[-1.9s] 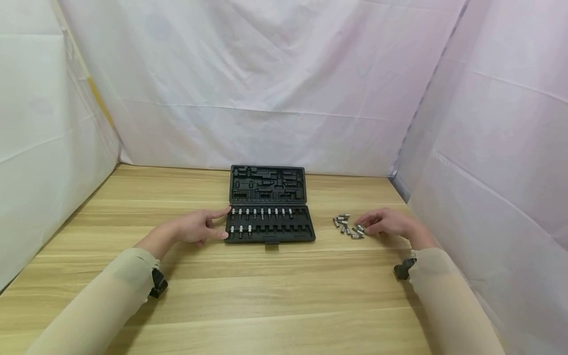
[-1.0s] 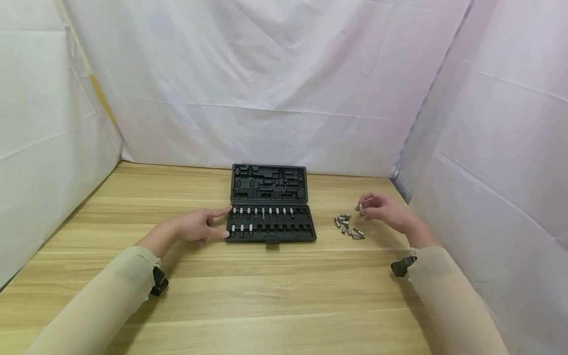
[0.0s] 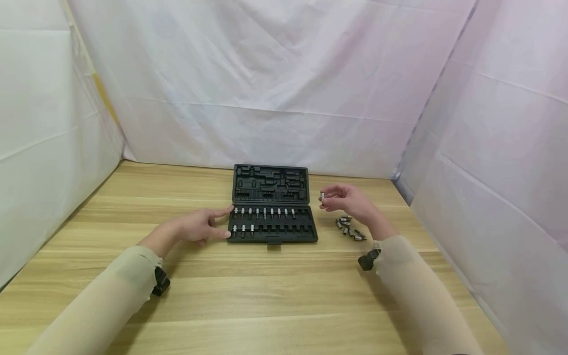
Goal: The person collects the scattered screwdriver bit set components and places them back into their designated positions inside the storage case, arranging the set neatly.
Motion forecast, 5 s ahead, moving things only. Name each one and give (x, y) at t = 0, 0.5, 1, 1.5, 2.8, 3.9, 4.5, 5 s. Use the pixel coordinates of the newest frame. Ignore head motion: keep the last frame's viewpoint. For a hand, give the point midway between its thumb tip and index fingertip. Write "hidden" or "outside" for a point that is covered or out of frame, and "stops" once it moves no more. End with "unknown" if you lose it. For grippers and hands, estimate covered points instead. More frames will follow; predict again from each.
silver screwdriver bit socket: (322, 197) (311, 198) (299, 209) (300, 212) hidden hidden (299, 213) (299, 213)
right hand: (323, 198) (312, 198) (300, 208) (300, 212) (297, 205) (298, 205) (308, 200) (342, 205)

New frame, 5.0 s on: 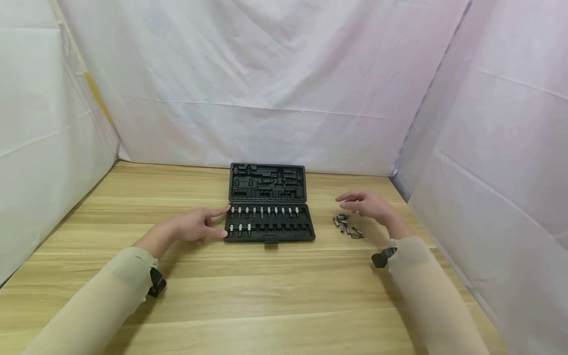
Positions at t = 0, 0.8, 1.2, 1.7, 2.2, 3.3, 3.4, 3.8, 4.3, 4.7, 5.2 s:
silver screwdriver bit socket: (343, 215) (343, 215) (345, 215) (345, 201) (330, 198) (313, 201) (310, 203) (304, 209) stops
right hand: (340, 202) (349, 215) (351, 215) (348, 203) (332, 198) (314, 202) (312, 204) (305, 208) stops

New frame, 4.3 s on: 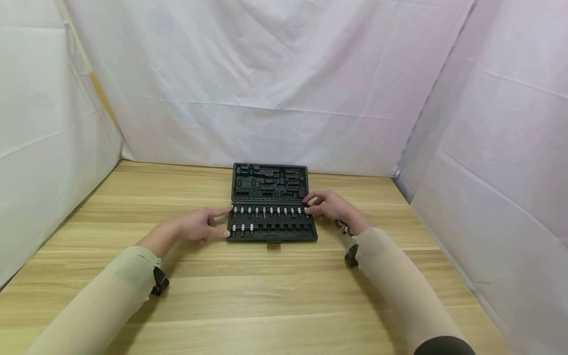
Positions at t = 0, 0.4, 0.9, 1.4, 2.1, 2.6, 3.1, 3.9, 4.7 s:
silver screwdriver bit socket: (343, 219) (343, 219) (343, 219) (343, 219) (343, 219) (342, 218) (343, 218) (337, 206) (300, 207)
right hand: (305, 208) (305, 208) (305, 208) (320, 205) (343, 212) (345, 218) (345, 219) (336, 205) (299, 207)

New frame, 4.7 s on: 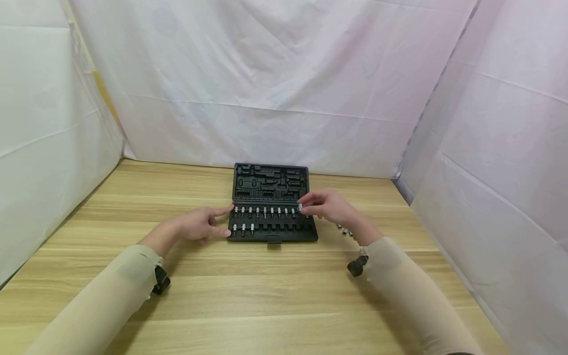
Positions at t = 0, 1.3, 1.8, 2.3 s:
silver screwdriver bit socket: (301, 208) (261, 227) stops
right hand: (300, 207) (260, 227) (256, 223) (255, 223)

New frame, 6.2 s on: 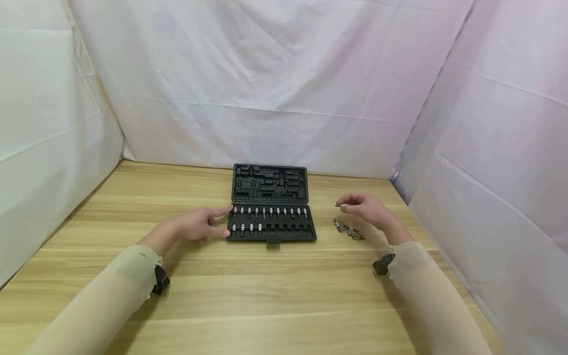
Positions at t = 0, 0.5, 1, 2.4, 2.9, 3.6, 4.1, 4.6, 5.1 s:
silver screwdriver bit socket: (340, 205) (324, 205) (307, 207) (285, 209) (270, 223) (268, 228) stops
right hand: (341, 207) (325, 205) (307, 208) (284, 210) (269, 223) stops

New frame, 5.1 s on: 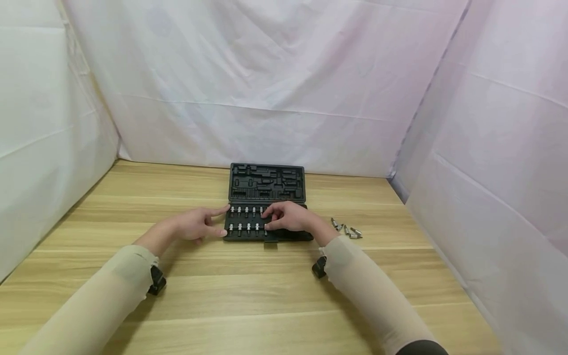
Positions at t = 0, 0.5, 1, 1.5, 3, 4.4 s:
silver screwdriver bit socket: (355, 231) (355, 231) (355, 231) (355, 231) (357, 223) (323, 206)
right hand: (263, 224) (275, 217) (311, 213) (344, 215) (361, 225) (324, 208)

